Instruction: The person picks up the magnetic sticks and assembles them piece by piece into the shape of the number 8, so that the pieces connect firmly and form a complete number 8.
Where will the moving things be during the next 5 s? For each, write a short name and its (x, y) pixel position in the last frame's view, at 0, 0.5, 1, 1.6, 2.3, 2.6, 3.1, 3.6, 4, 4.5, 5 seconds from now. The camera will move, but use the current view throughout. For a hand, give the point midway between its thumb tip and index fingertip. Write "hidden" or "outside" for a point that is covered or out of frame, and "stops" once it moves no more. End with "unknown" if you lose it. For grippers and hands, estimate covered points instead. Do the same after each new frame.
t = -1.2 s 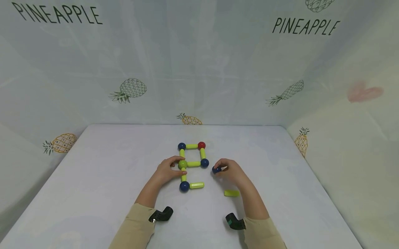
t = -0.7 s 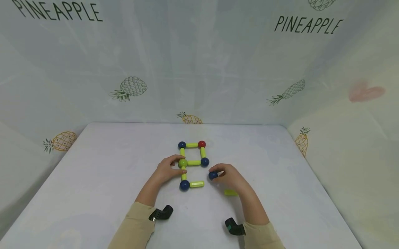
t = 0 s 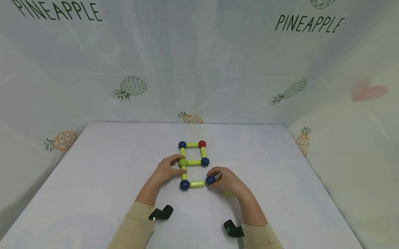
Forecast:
lime green magnetic stick: (230, 194) (230, 194) (230, 194) (230, 192) (229, 190) (226, 184) (217, 176) (210, 170) (210, 166) (209, 168) (208, 170)
right hand: (208, 184) (209, 185) (217, 188) (226, 195) (229, 195) (226, 188) (216, 180) (208, 172) (208, 166) stops

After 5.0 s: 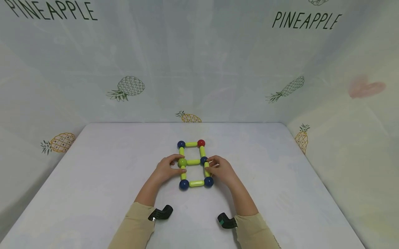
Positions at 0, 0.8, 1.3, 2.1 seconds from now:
left hand: (185, 165) (184, 164) (183, 163) (178, 154)
right hand: (206, 167) (207, 169) (207, 169) (220, 153)

